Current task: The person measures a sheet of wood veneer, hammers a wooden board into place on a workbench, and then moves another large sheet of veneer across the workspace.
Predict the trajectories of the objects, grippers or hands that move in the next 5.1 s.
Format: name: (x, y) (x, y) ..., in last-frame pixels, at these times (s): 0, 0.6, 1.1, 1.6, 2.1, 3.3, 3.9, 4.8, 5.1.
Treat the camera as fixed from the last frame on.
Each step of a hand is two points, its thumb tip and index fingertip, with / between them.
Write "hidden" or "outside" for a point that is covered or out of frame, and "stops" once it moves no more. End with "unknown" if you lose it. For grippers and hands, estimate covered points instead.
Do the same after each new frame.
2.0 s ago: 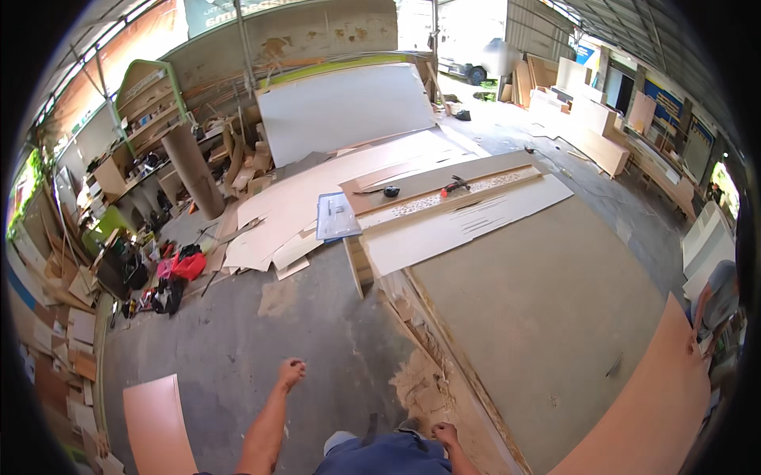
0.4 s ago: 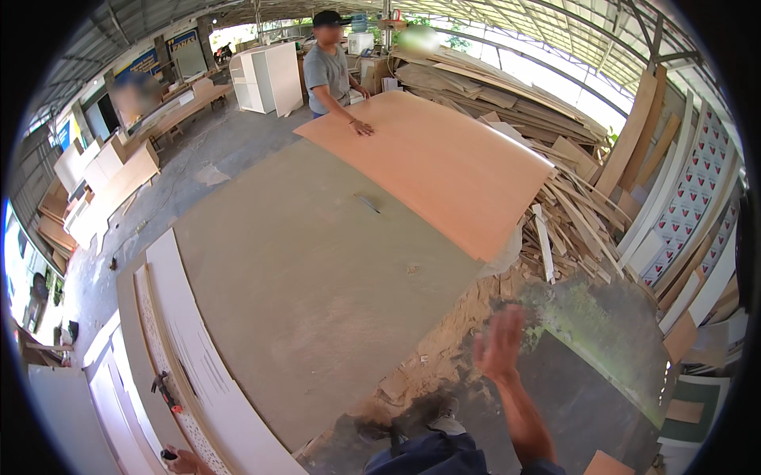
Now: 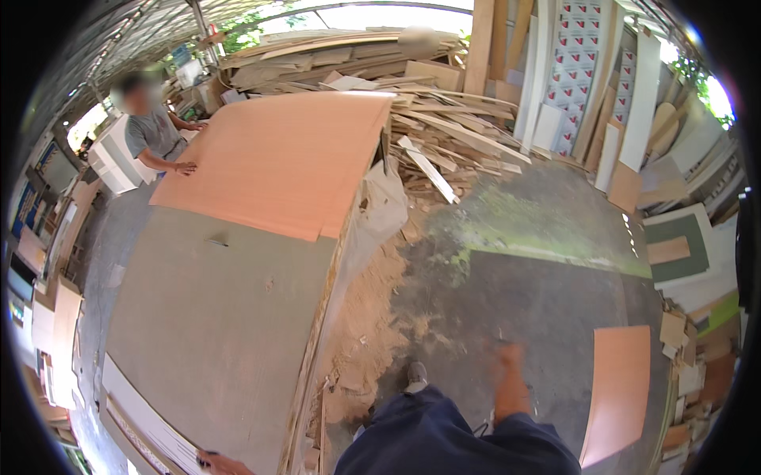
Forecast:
black and yellow tape measure: (203, 460) (283, 301) (298, 261) (300, 264) (309, 257) (323, 227) (351, 164) (364, 122) (365, 111)
large orange veneer sheet: (279, 160) (279, 160) (291, 157) (292, 168) (287, 170) (274, 180) (285, 191) stops
left hand: (194, 455)/(196, 457) (279, 285)/(281, 286) (292, 245)/(277, 249) (288, 258)/(277, 273) (297, 271)/(284, 292) (333, 251)/(316, 274) (348, 198)/(349, 218) (367, 158)/(364, 165) (351, 209)/(350, 215)
right hand: (491, 349)/(499, 340) (574, 392)/(570, 396) (576, 373)/(569, 379) (526, 274)/(525, 277) (412, 138)/(411, 139) (390, 125)/(396, 127) (376, 119)/(375, 118) (372, 152)/(363, 153) (373, 141)/(367, 141)

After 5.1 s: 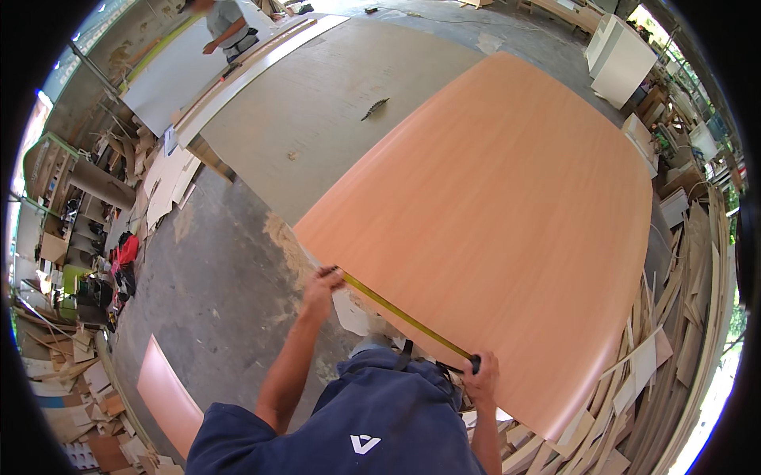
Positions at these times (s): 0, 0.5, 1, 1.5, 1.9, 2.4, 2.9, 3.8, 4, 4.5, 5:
black and yellow tape measure: (474, 363) (483, 376) (465, 368) (417, 332) (362, 290) (351, 287) (385, 317) (410, 335) stops
left hand: (338, 270)/(337, 266) (304, 231)/(300, 233) (297, 236)/(292, 235) (302, 238)/(300, 242) (305, 240)/(304, 246) (308, 245)/(309, 250) stops
right hand: (468, 362)/(475, 354) (481, 375)/(483, 369) (465, 364)/(467, 361) (414, 327)/(418, 326) (359, 287)/(364, 288) (348, 284)/(354, 285) (384, 316)/(390, 315) (414, 340)/(420, 336) stops

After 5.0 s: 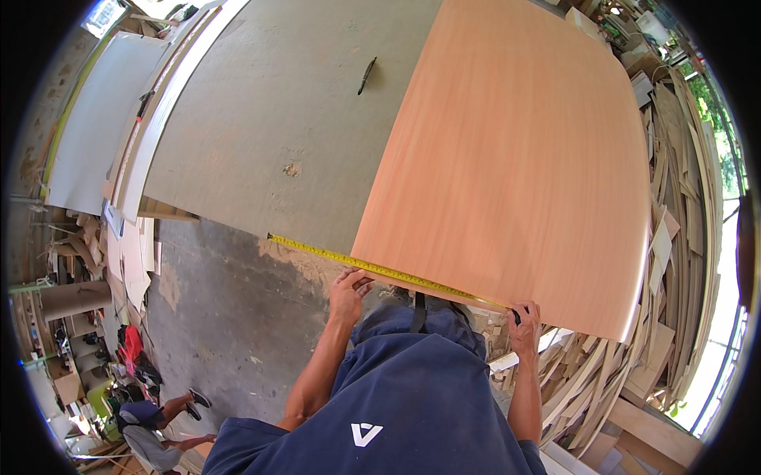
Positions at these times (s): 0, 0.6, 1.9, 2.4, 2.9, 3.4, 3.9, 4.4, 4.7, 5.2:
black and yellow tape measure: (516, 316) (515, 317) (552, 322) (552, 318) (549, 317) (547, 316) (544, 316) (538, 312) (538, 309) (557, 307)
left hand: (360, 271)/(359, 269) (359, 271)/(359, 269) (361, 270)/(336, 251) (362, 266)/(338, 242) (364, 268)/(346, 241) (363, 267)/(346, 240) (354, 261)/(349, 249) (351, 259)/(333, 241) (342, 254)/(314, 241) (335, 250)/(328, 236)
right hand: (511, 314)/(514, 306) (509, 313)/(512, 307) (549, 320)/(549, 316) (548, 318)/(548, 315) (545, 315)/(543, 313) (543, 314)/(542, 313) (540, 314)/(539, 311) (535, 312)/(533, 309) (537, 308)/(535, 308) (554, 307)/(551, 302)

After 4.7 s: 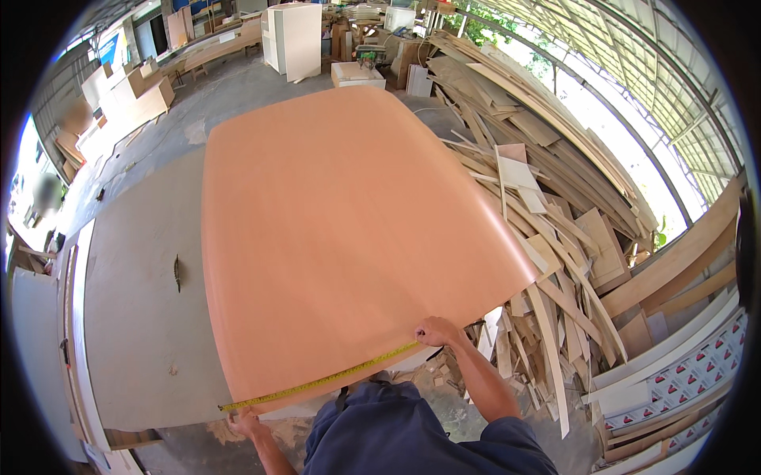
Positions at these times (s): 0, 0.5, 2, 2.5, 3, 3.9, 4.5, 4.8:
black and yellow tape measure: (424, 338) (445, 321) (460, 315) (474, 310) (482, 308) (478, 322) (356, 427) outside
left hand: (248, 409)/(227, 410) (242, 408)/(233, 401) (239, 406)/(232, 400) (239, 406)/(232, 401) (239, 405)/(231, 399) (243, 404)/(235, 403) (226, 468)/(218, 468) outside
right hand: (421, 338)/(422, 339) (438, 324)/(434, 322) (450, 319)/(447, 316) (465, 312)/(462, 310) (471, 308)/(469, 306) (474, 317)/(472, 314) (373, 403)/(369, 398) outside/(257, 473)

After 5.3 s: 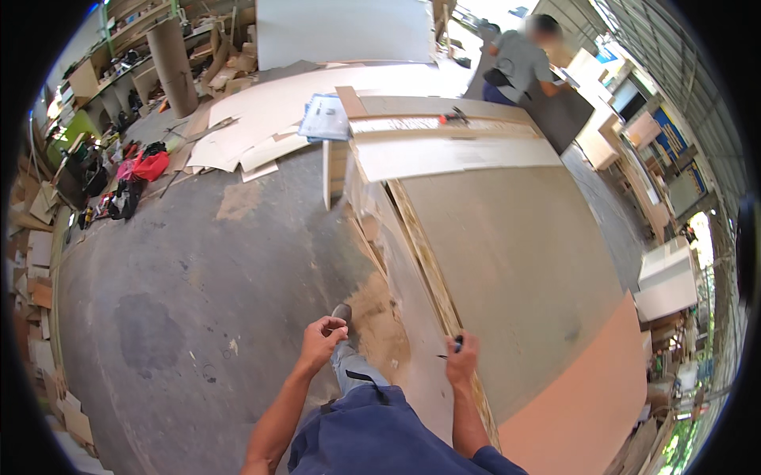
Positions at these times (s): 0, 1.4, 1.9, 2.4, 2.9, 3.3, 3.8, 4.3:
black and yellow tape measure: (458, 343) (498, 274) stops
long white laminate strip: (461, 154) (470, 168) (519, 224) (521, 214) stops
claw hammer with red and black handle: (453, 116) (453, 116) (453, 116) (453, 116) (469, 141) (436, 156) (393, 199) (407, 148)
long wooden board with T-shaped crosspiece: (449, 123) (450, 138) (450, 136) (454, 140) (445, 147) (449, 148) (457, 146) (460, 142)
left hand: (345, 330)/(345, 327) (384, 158)/(386, 134) (384, 160)/(386, 135) (388, 164)/(388, 138) (398, 163)/(398, 138) (402, 166)/(398, 142) (393, 175)/(394, 148) (396, 163)/(396, 145)
right hand: (449, 339)/(461, 334) (402, 232)/(397, 241) (455, 294)/(445, 304) (466, 229)/(477, 230) (466, 154)/(470, 158) (443, 181)/(445, 190) (383, 222)/(382, 231) (389, 182)/(393, 191)

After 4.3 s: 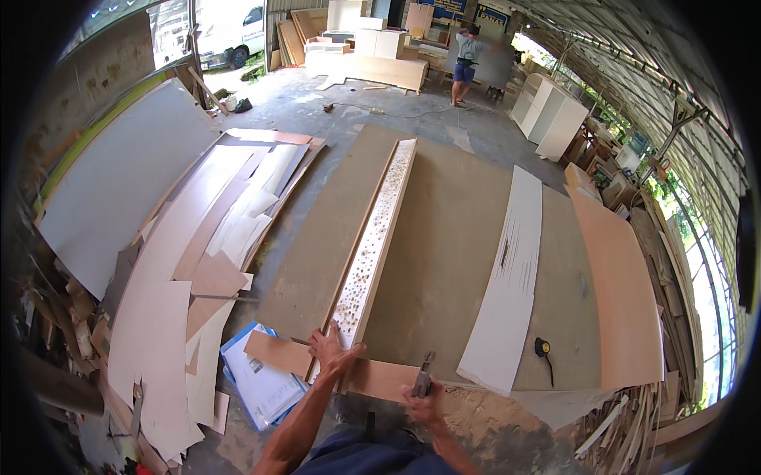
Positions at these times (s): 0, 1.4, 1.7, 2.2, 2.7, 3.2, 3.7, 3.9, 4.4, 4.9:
claw hammer with red and black handle: (422, 382) (403, 394) (410, 395) (426, 395) (437, 402) (454, 379) (420, 382) (419, 369) (403, 357) (373, 358)
long wooden board with T-shaped crosspiece: (372, 247) (371, 260) (369, 267) (374, 263) (373, 266) (383, 272) (387, 283) (386, 282) (370, 284) (374, 281)
left hand: (363, 349)/(331, 324) (350, 358)/(312, 331) (354, 359)/(317, 335) (368, 359)/(327, 336) (375, 359)/(334, 339) (358, 374)/(371, 374) (359, 394)/(365, 388) (355, 396)/(360, 393) (336, 397)/(345, 396) (326, 393)/(335, 395)
right hand: (402, 388)/(416, 391) (395, 391)/(404, 394) (403, 391)/(413, 394) (420, 385)/(430, 387) (436, 384)/(446, 387) (439, 372)/(443, 371) (416, 370)/(405, 376) (417, 360)/(406, 368) (402, 347)/(396, 353) (369, 350)/(368, 359)

